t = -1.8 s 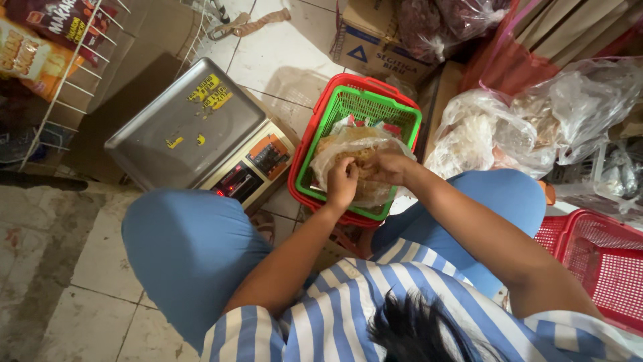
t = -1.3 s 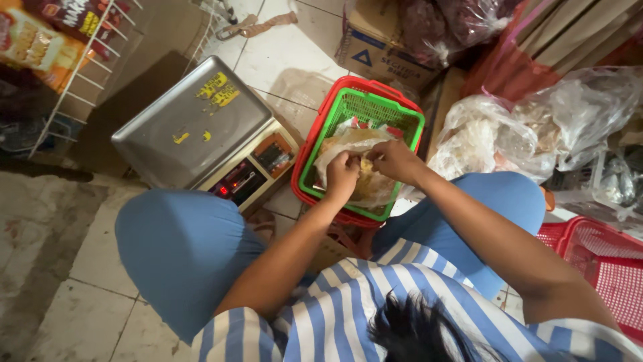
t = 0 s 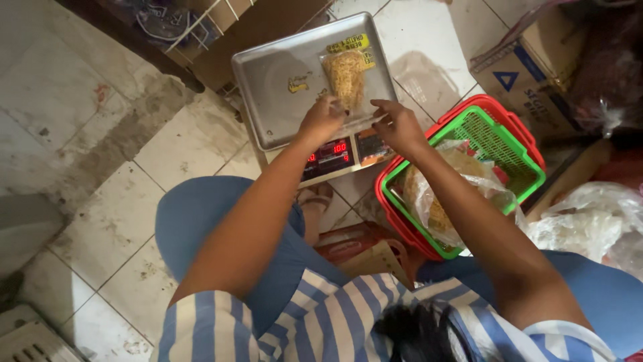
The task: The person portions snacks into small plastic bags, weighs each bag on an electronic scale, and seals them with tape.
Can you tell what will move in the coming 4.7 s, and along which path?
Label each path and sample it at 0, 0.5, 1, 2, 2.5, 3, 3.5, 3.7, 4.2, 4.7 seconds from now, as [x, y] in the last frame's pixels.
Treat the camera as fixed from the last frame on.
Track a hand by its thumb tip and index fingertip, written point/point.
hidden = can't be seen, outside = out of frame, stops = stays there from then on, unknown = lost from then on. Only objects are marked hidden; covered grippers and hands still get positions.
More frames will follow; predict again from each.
small clear plastic bag of yellow snacks: [344, 77] [342, 74] [368, 93] [463, 149] [465, 151] [480, 169] [460, 183] [461, 187] [456, 194] [466, 183]
left hand: [343, 113]/[335, 98] [352, 130]/[341, 103] [356, 89]/[357, 88] [460, 135]/[455, 135] [461, 137]/[456, 138] [476, 156]/[472, 153] [459, 169]/[458, 166] [458, 180]/[458, 175] [455, 186]/[454, 181] [456, 173]/[456, 172]
right hand: [378, 125]/[374, 103] [372, 132]/[381, 102] [391, 99]/[390, 95] [439, 186]/[447, 170] [421, 189]/[424, 182] [474, 193]/[472, 180] [465, 193]/[465, 182] [453, 196]/[455, 188] [452, 187]/[446, 180] [485, 183]/[482, 176]

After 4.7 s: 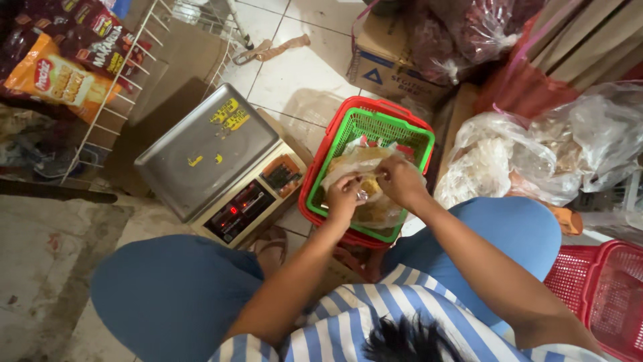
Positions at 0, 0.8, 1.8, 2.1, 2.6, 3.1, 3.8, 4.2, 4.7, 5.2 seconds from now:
small clear plastic bag of yellow snacks: [369, 187] [219, 143] [228, 140] [269, 182] [336, 164] [348, 178] [356, 221] [357, 226] [357, 226] [356, 231]
left hand: [358, 182]/[359, 181] [218, 164]/[219, 161] [233, 164]/[229, 161] [238, 149]/[235, 144] [320, 143]/[320, 143] [344, 161]/[342, 123] [357, 196]/[362, 197] [355, 201]/[362, 207] [355, 201]/[361, 209] [354, 204]/[359, 212]
right hand: [381, 180]/[378, 175] [247, 141]/[238, 138] [256, 157]/[253, 153] [276, 136]/[273, 133] [374, 136]/[362, 122] [369, 151]/[361, 150] [383, 168]/[370, 175] [366, 196]/[359, 198] [371, 198]/[362, 202] [373, 198]/[364, 202]

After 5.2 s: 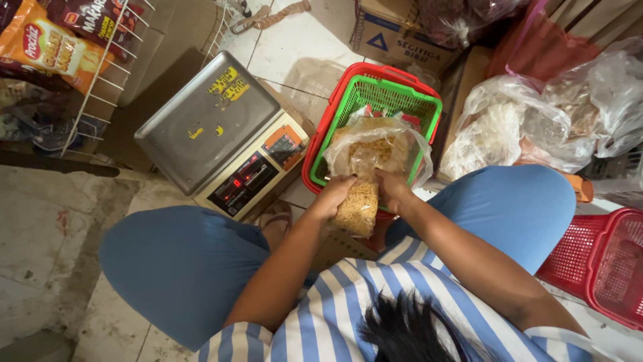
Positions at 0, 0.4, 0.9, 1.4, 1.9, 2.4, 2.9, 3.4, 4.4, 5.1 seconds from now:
small clear plastic bag of yellow snacks: [358, 204] [356, 202] [356, 198] [296, 123] [209, 118] [207, 112] [259, 148] [311, 189] [322, 209] [324, 201]
left hand: [355, 177]/[360, 184] [353, 176]/[359, 182] [355, 175]/[356, 174] [283, 117]/[286, 109] [229, 154]/[228, 139] [232, 156]/[231, 139] [235, 114]/[230, 112] [321, 147]/[325, 154] [325, 158]/[319, 179] [338, 161]/[337, 181]
right hand: [375, 169]/[366, 174] [377, 171]/[374, 173] [381, 169]/[377, 168] [292, 94]/[294, 93] [257, 140]/[254, 133] [268, 151]/[250, 126] [253, 116]/[250, 101] [302, 115]/[300, 116] [316, 139]/[311, 143] [326, 123]/[320, 123]

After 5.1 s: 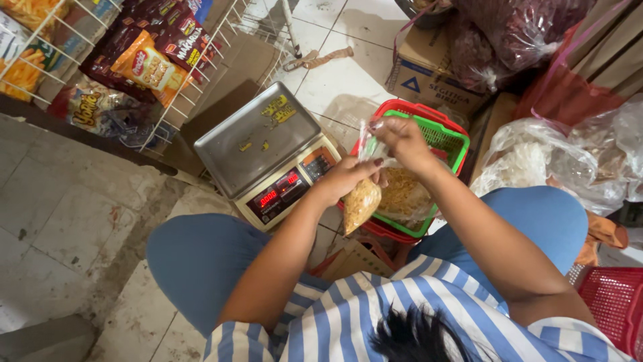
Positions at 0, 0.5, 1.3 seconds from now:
small clear plastic bag of yellow snacks: [361, 201] [334, 214] [355, 157]
left hand: [379, 165]/[375, 183] [368, 188]/[356, 196] [353, 155]/[351, 150]
right hand: [374, 131]/[367, 132] [380, 180]/[372, 170] [379, 145]/[377, 155]

